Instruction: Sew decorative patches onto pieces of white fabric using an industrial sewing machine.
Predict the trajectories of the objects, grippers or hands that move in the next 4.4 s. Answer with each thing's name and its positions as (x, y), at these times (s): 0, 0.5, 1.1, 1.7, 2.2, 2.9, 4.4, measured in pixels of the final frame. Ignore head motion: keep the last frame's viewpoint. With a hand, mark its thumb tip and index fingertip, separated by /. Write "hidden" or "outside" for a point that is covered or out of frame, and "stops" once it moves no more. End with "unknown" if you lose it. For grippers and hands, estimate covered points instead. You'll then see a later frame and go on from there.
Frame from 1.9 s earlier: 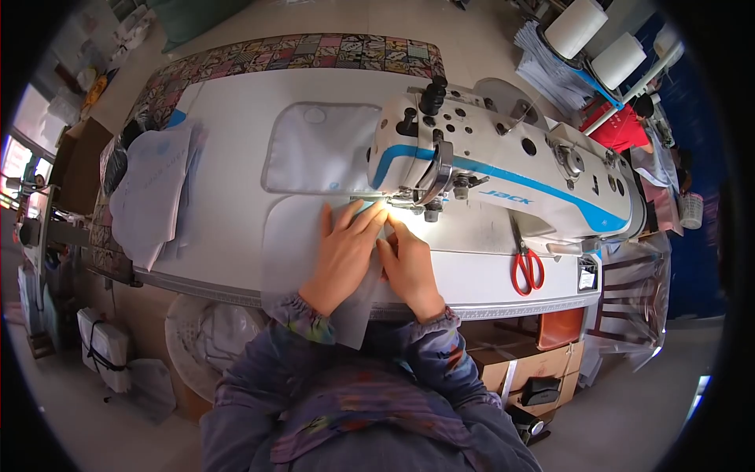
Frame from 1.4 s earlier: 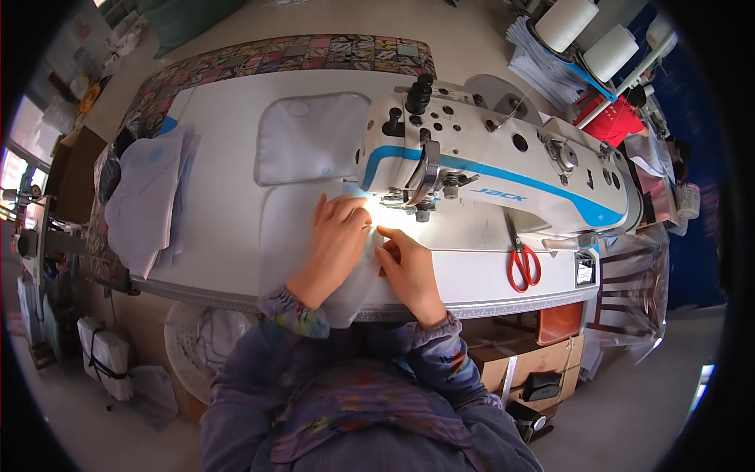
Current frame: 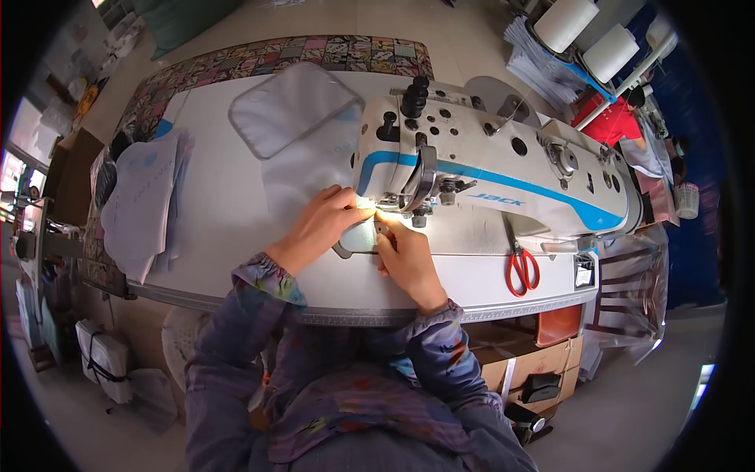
red-handled scissors: (520, 262) (520, 262) (474, 278) (242, 247) (468, 274) (499, 263) (499, 263)
translucent white fabric piece with gray trim: (293, 111) (293, 111) (227, 131) (218, 174) (217, 327) (230, 337) hidden
translucent white fabric piece with blue print: (316, 189) (303, 183) (281, 254) (281, 254) (281, 254) (281, 254) (299, 191)
left hand: (352, 222)/(368, 213) (351, 221)/(360, 214) (249, 178)/(245, 175) (232, 205)/(232, 204) (219, 360)/(219, 341) (212, 330)/(191, 326) (316, 242)/(330, 215)
right hand: (382, 236)/(378, 238) (433, 266)/(435, 242) (475, 294)/(478, 259) (240, 243)/(238, 233) (470, 276)/(474, 250) (405, 264)/(402, 238) unknown

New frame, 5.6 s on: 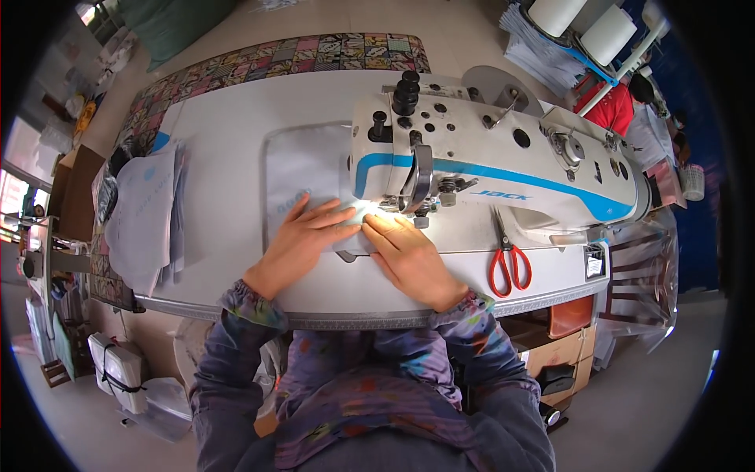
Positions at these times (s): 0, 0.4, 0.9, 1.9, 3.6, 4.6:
translucent white fabric piece with blue print: (316, 189) (299, 207) (307, 207) (306, 160) stops
translucent white fabric piece with blue lettering: (140, 218) (140, 218) (140, 218) (142, 221) (342, 278) (317, 289)
translucent white fabric piece with cartoon print: hidden hidden hidden hidden (106, 295) (136, 225)
left hand: (321, 237)/(355, 226) (333, 264)/(358, 239) (349, 270)/(374, 262) (166, 226)/(159, 220) (92, 323)/(86, 317) (357, 254)/(364, 236)
right hand: (377, 258)/(368, 226) (381, 256)/(370, 226) (412, 246)/(399, 239) (425, 243)/(411, 241) (399, 269)/(400, 226) (363, 276)/(383, 234)

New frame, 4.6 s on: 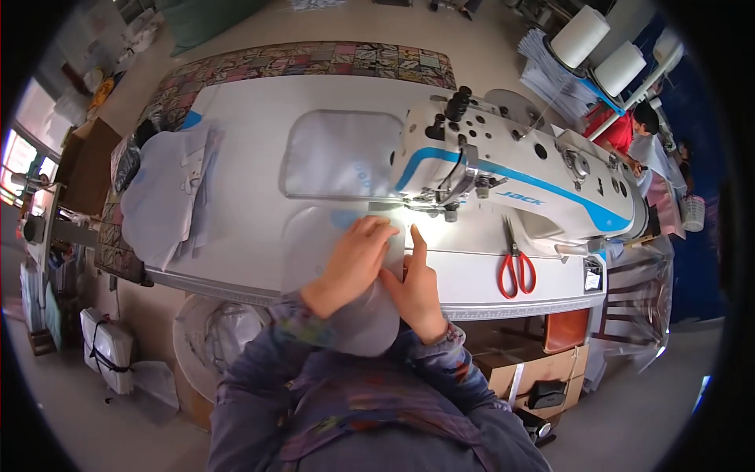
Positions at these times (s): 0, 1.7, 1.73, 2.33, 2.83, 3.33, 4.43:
red-handled scissors: (514, 262) (514, 262) (514, 262) (514, 262) (514, 262) (514, 263) (310, 252)
translucent white fabric piece with blue print: (343, 155) (343, 155) (343, 155) (343, 155) (343, 155) (343, 155) (255, 181)
translucent white fabric piece with blue lettering: (340, 277) (351, 217) (351, 216) (352, 188) (344, 188) (328, 240) (328, 240)
left hand: (382, 249)/(391, 232) (375, 261)/(393, 256) (375, 258)/(393, 254) (382, 225)/(400, 214) (394, 236)/(397, 226) (364, 171)/(380, 164) (266, 230)/(262, 211)
right hand: (384, 270)/(407, 233) (402, 248)/(402, 229) (403, 246)/(402, 228) (404, 238)/(404, 218) (408, 237)/(405, 227) (516, 279)/(522, 259) (305, 255)/(305, 243)

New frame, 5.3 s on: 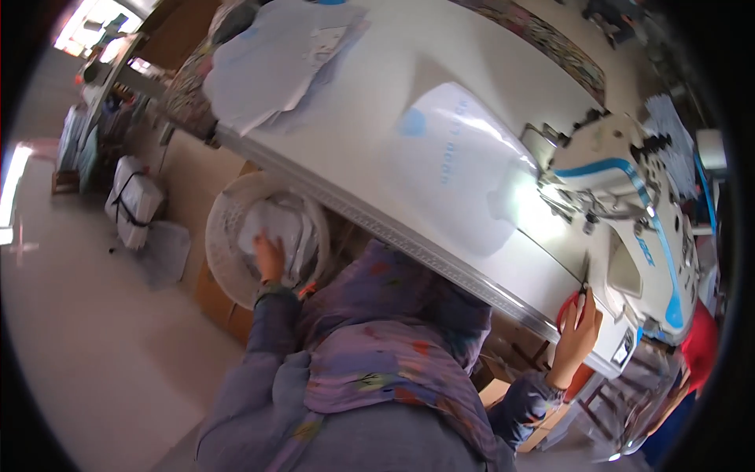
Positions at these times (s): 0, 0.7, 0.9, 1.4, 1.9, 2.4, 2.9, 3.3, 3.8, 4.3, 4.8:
translucent white fabric piece with blue print: (276, 234) (295, 229) stops
translucent white fabric piece with blue lettering: (458, 165) (480, 169) (489, 163) (499, 136) (490, 141) (510, 174) (517, 139) (507, 133) (506, 158) (522, 128) (530, 106)
left hand: (287, 237)/(273, 224) (451, 216)/(470, 188) (458, 207)/(478, 183) (469, 176)/(491, 180) (468, 193)/(491, 182) (476, 219)/(497, 201) (476, 178)/(496, 187) (466, 185)/(497, 185) (471, 231)/(497, 232) (490, 192)/(512, 204) (451, 105)/(452, 84)
right hand: (580, 312)/(591, 297) (513, 234)/(516, 200) (513, 236)/(515, 201) (512, 235)/(516, 198) (513, 235)/(518, 199) (515, 234)/(519, 201) (513, 234)/(517, 198) (511, 235)/(518, 197) (521, 234)/(522, 208) (535, 239)/(529, 231) (544, 249)/(536, 237)

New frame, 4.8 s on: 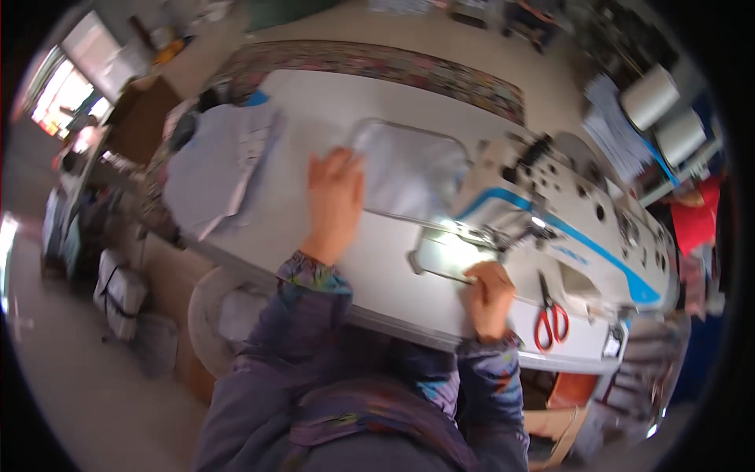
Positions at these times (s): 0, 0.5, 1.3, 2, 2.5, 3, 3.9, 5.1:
red-handled scissors: (549, 314) (549, 314) (549, 314) (549, 314) (549, 314) (549, 314) (549, 314) (324, 246)
translucent white fabric piece with blue lettering: (410, 172) (410, 172) (410, 172) (410, 172) (410, 172) (410, 172) (410, 172) (307, 159)
translucent white fabric piece with cartoon print: (216, 168) (206, 171) (380, 279) (386, 264) (389, 238) (398, 217) (380, 214) (375, 255)
left hand: (358, 180)/(354, 161) (244, 191)/(241, 189) (431, 264)/(444, 250) (434, 256)/(439, 243) (416, 297)/(433, 286) (416, 261)/(436, 261) (428, 239)/(439, 231) (313, 199)/(315, 199)
right hand: (482, 284)/(469, 275) (471, 281)/(458, 276) (437, 277)/(448, 252) (440, 278)/(448, 255) (441, 278)/(447, 254) (445, 264)/(447, 248) (487, 288)/(489, 271) (319, 245)/(316, 234)

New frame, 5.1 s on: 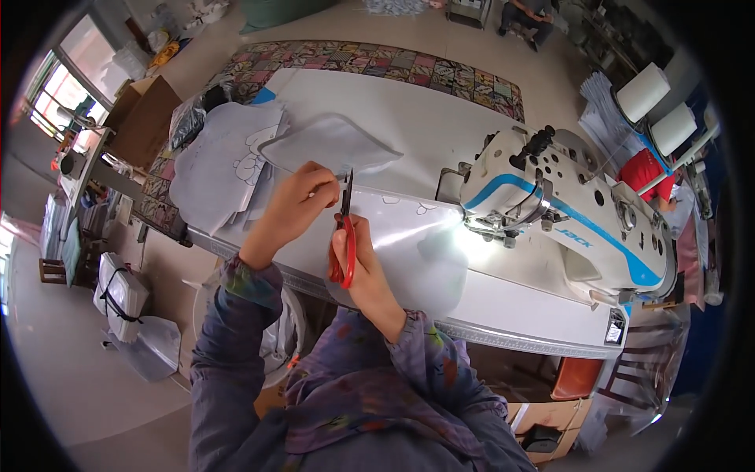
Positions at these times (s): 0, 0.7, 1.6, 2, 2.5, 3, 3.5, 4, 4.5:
red-handled scissors: (344, 234) (547, 304) (548, 296) stops
translucent white fabric piece with blue lettering: (329, 149) (252, 312) hidden hidden hidden hidden hidden hidden (280, 307)
translucent white fabric piece with cartoon print: (401, 250) (401, 250) (396, 232) (401, 215) (406, 194) (402, 216) (419, 220) (417, 191) (396, 209)
left hand: (330, 190)/(330, 190) (245, 320)/(243, 315) (381, 261)/(392, 242) (398, 259)/(412, 239) (403, 226)/(422, 214) (407, 266)/(422, 240) (417, 258)/(430, 230) (405, 230)/(433, 229) (413, 271)/(437, 253)
right hand: (339, 233)/(333, 223) (547, 305)/(554, 289) (451, 263)/(451, 236) (446, 267)/(447, 241) (444, 268)/(446, 237) (454, 267)/(450, 239) stops

